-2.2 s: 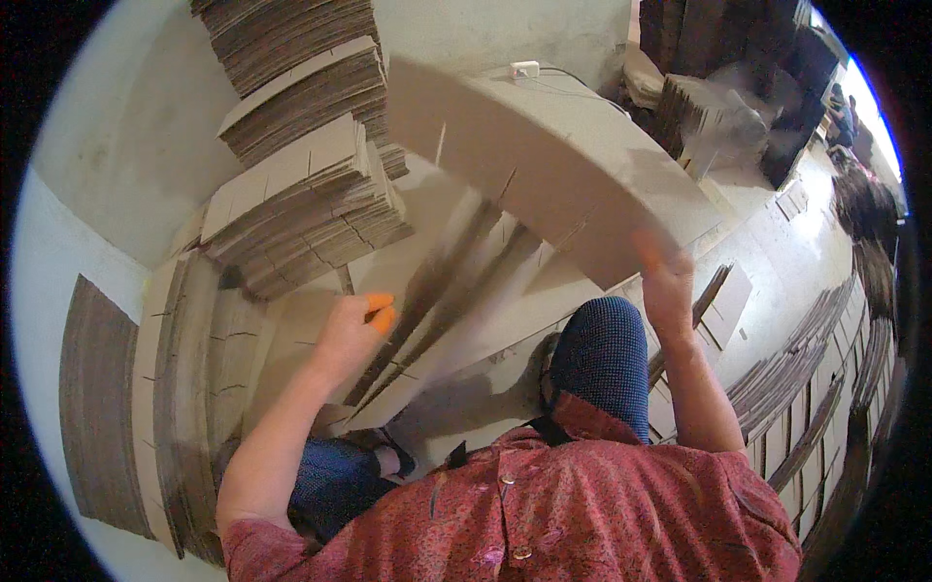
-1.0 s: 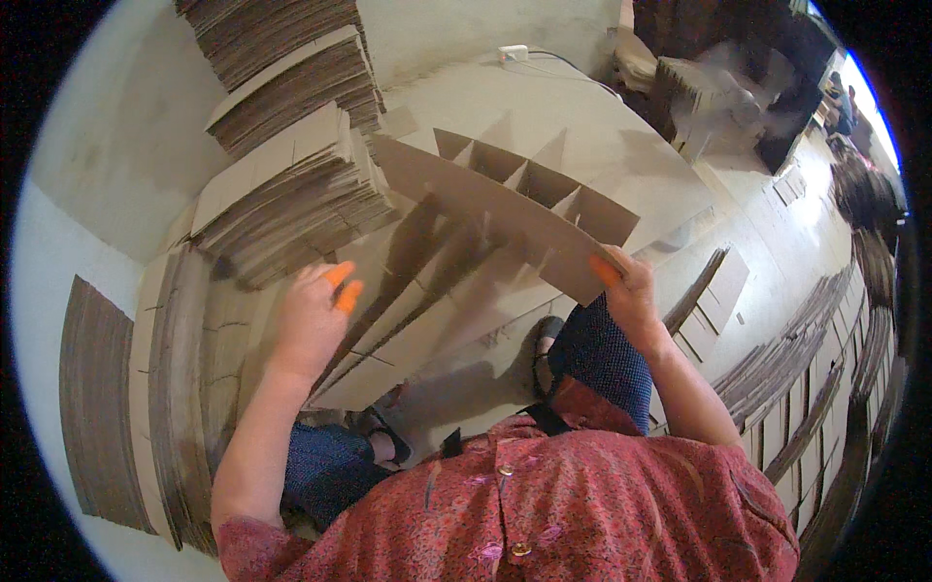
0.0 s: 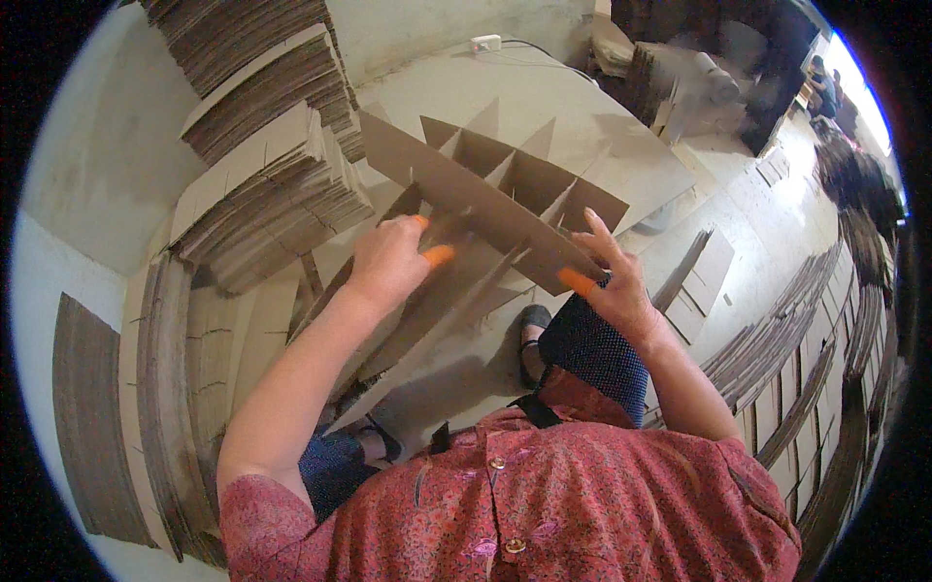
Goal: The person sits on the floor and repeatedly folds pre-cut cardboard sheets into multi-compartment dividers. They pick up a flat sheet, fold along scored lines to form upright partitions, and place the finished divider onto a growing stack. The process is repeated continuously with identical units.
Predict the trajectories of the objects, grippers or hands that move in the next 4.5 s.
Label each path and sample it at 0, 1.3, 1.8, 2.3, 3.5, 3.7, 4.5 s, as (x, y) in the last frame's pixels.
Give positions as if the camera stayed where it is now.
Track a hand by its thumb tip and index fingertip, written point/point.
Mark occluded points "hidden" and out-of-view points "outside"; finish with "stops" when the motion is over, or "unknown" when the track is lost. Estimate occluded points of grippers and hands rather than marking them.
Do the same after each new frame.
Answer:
cardboard grid divider: (473, 240) (462, 234) (431, 223) (430, 216) stops
short slotted cardboard strip: (481, 208) (461, 226) (448, 194) (451, 173) stops
short slotted cardboard strip: hidden hidden (233, 169) (214, 182) (423, 177) (418, 196) (415, 231)
left hand: (446, 253)/(428, 232) (382, 222)/(368, 225) (287, 154)/(265, 134) (252, 168)/(254, 166) (294, 296)/(293, 286) (293, 241)/(279, 212) (332, 214)/(320, 204)
right hand: (574, 267)/(577, 222) (569, 269)/(530, 226) (556, 226)/(518, 188) (529, 195)/(528, 156) (558, 236)/(551, 221) (545, 242)/(541, 227) (518, 272)/(532, 198)

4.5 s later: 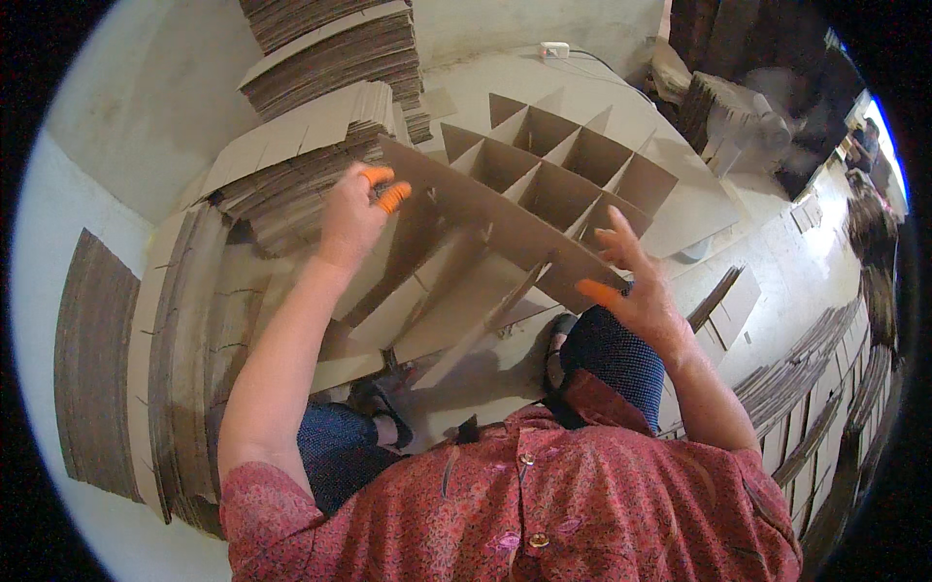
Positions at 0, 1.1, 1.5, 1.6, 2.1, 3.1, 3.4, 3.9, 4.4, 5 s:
cardboard grid divider: (517, 211) (517, 211) (517, 211) (517, 211) (517, 211) (512, 225) (560, 205) (794, 243) (775, 318) (722, 339)
short slotted cardboard strip: (299, 131) (297, 137) (425, 190) (420, 231) (437, 259) (464, 290) hidden hidden hidden hidden
left hand: (404, 191)/(391, 178) (348, 160)/(361, 135) (341, 191)/(308, 161) (324, 181)/(306, 157) (358, 218)/(358, 209) (369, 268)/(366, 249) (496, 305)/(509, 268) (494, 332)/(497, 306) (483, 332)/(491, 308) (480, 342)/(487, 320)
right hand: (589, 277)/(614, 209) (559, 220)/(555, 197) (584, 243)/(579, 220) (569, 280)/(561, 263) (547, 307)/(541, 300) (610, 235)/(643, 197) (522, 287)/(572, 237) (780, 284)/(815, 255) (728, 339)/(745, 333) (686, 342)/(698, 340)

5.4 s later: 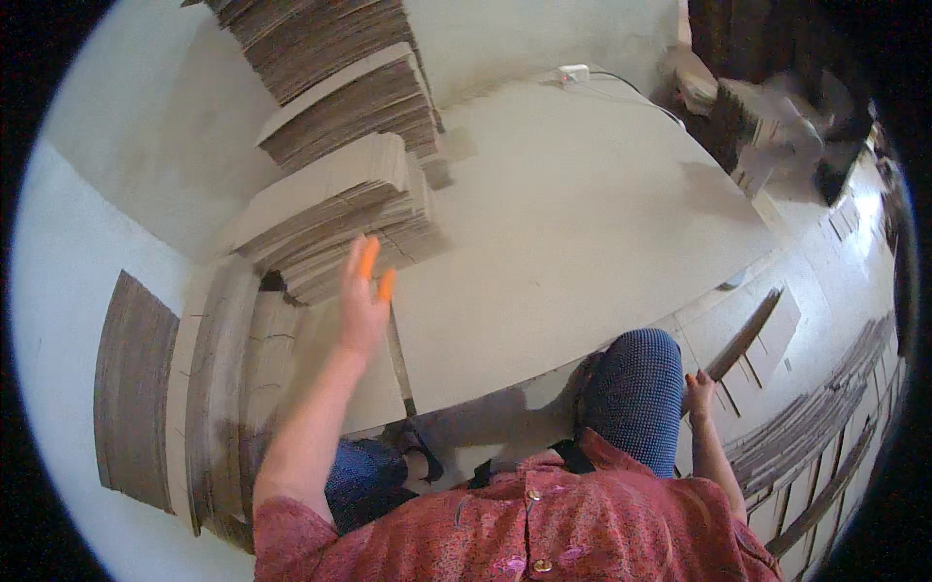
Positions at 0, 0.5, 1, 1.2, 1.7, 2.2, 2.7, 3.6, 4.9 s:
short slotted cardboard strip: (320, 182) (307, 183) (472, 330) (492, 323) (403, 308) (414, 319) (424, 354) (366, 324) (428, 308)
cardboard grid divider: hidden hidden hidden hidden hidden (465, 397) (454, 436) (428, 449) (447, 402)
left hand: (393, 274)/(373, 242) (348, 179)/(348, 178) (485, 422)/(500, 397) (377, 388)/(351, 362) (340, 351)/(335, 351) (444, 386)/(441, 385) (363, 382)/(347, 368) (392, 345)/(388, 339) (375, 331)/(377, 324)
right hand: (685, 377)/(691, 374) (692, 356)/(692, 345) (585, 350)/(569, 340) (586, 368)/(577, 361) (531, 373)/(532, 366) (541, 353)/(541, 349) (520, 369)/(525, 324) (491, 373)/(448, 333) (542, 370)/(503, 331)

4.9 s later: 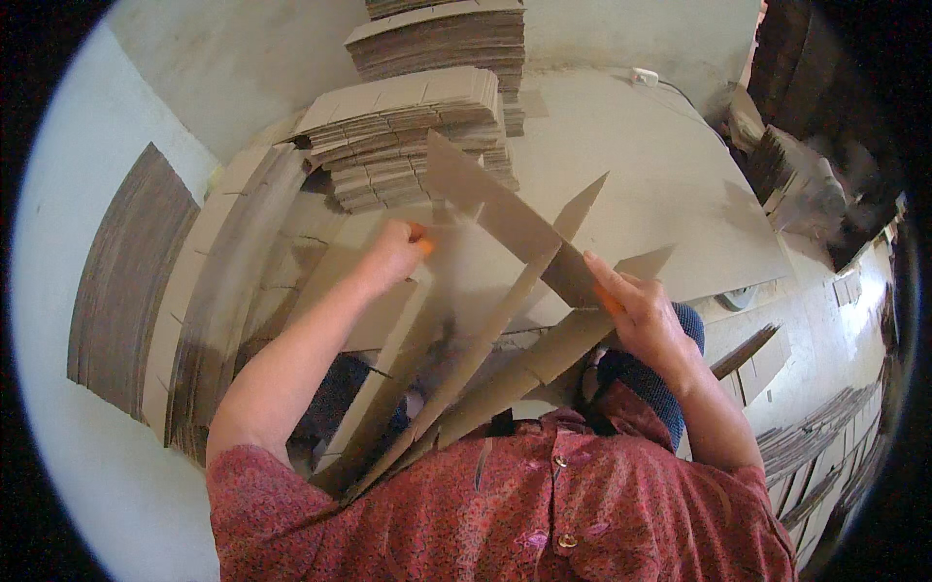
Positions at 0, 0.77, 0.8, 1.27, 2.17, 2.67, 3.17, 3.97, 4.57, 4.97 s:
short slotted cardboard strip: (517, 221) (608, 204) (608, 201) (632, 177) hidden hidden (668, 201) stops
cardboard grid divider: (495, 327) (538, 266) (539, 260) (574, 233) (579, 257) (579, 257) (579, 257) (606, 260) (586, 259) (592, 258)
short slotted cardboard strip: hidden (395, 93) (395, 93) (389, 93) (652, 152) (623, 191) (614, 226) (614, 220) (616, 226) (615, 229)
left hand: (433, 245)/(431, 241) (449, 136)/(429, 96) (449, 133)/(428, 90) (434, 100)/(428, 99) (473, 271)/(467, 261) (424, 269)/(421, 260) (422, 270)/(419, 257) (590, 256)/(578, 230) (561, 256)/(556, 246) (561, 224)/(548, 208)
right hand: (608, 301)/(587, 254) (647, 222)/(632, 199) (648, 219)/(632, 196) (654, 182)/(654, 160) (732, 254)/(729, 240) (709, 273)/(705, 268) (693, 285)/(689, 278) (678, 293)/(683, 271) (688, 298)/(686, 258) (685, 299)/(683, 258)

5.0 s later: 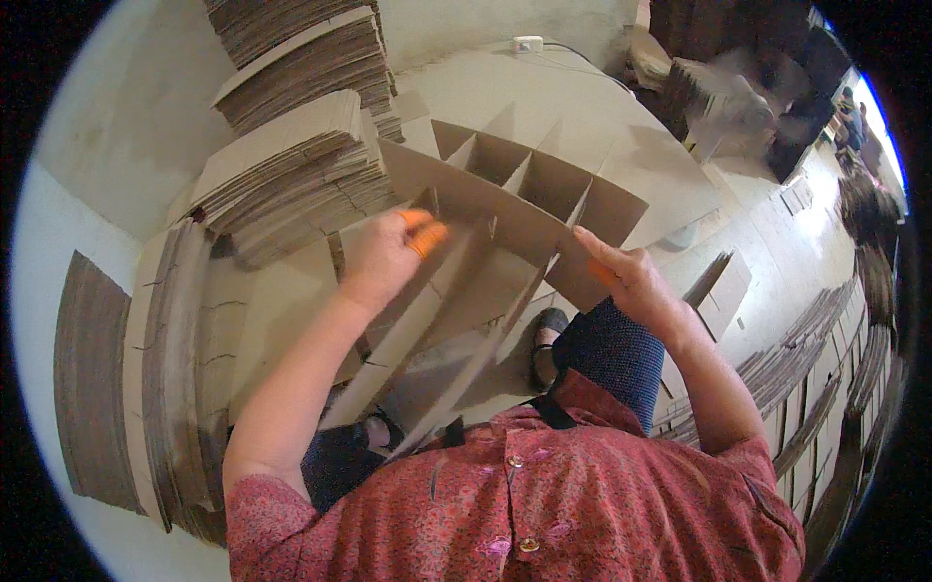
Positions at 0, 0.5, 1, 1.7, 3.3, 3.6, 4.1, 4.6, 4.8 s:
short slotted cardboard strip: (539, 172) (529, 168) (521, 146) stops
cardboard grid divider: (481, 255) (455, 253) (448, 234) (428, 257) (442, 251) (442, 243) (426, 249) (437, 245) (444, 243)
short slotted cardboard strip: (495, 218) (477, 218) (478, 201) hidden (469, 191) stops
short slotted cardboard strip: (277, 138) (277, 138) (277, 138) (367, 148) (422, 227) (425, 230) (418, 236) (424, 243) (427, 253)
left hand: (435, 232)/(421, 217) (384, 235)/(379, 229) (308, 152)/(298, 126) (377, 213)/(388, 182) (307, 368)/(306, 357) (306, 366)/(305, 356) (271, 364)/(267, 351) (328, 269)/(320, 258) (342, 273)/(338, 263)
right hand: (594, 270)/(578, 229) (590, 254)/(563, 214) (573, 229)/(549, 196) (504, 181)/(483, 176) (555, 256)/(554, 249) (551, 267)/(546, 262) (539, 269)/(542, 215) (538, 277)/(498, 238) (534, 278)/(491, 242)

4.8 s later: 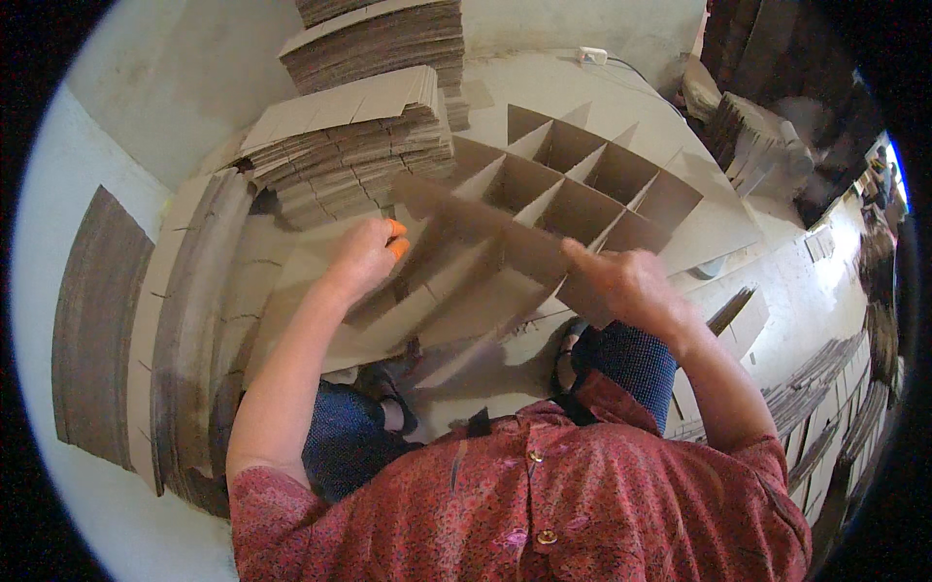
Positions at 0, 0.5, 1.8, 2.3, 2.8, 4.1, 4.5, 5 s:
cardboard grid divider: (524, 233) (530, 216) (512, 222) (512, 222) (513, 223) (513, 217) (508, 212) (520, 215)
short slotted cardboard strip: (341, 102) (341, 102) (453, 246) (441, 255) (443, 259) (454, 256) (446, 249) (465, 270)
left hand: (408, 246)/(403, 236) (377, 133)/(366, 110) (358, 220)/(358, 216) (380, 288)/(350, 258) (413, 299)/(405, 282) (377, 281)/(376, 285) (383, 283)/(381, 285) (386, 278)/(386, 277)
right hand: (605, 282)/(573, 240) (600, 250)/(578, 217) (554, 283)/(555, 279) (564, 296)/(534, 250) (572, 305)/(546, 268) (512, 265)/(478, 227) (505, 264)/(472, 230) (504, 280)/(471, 242)

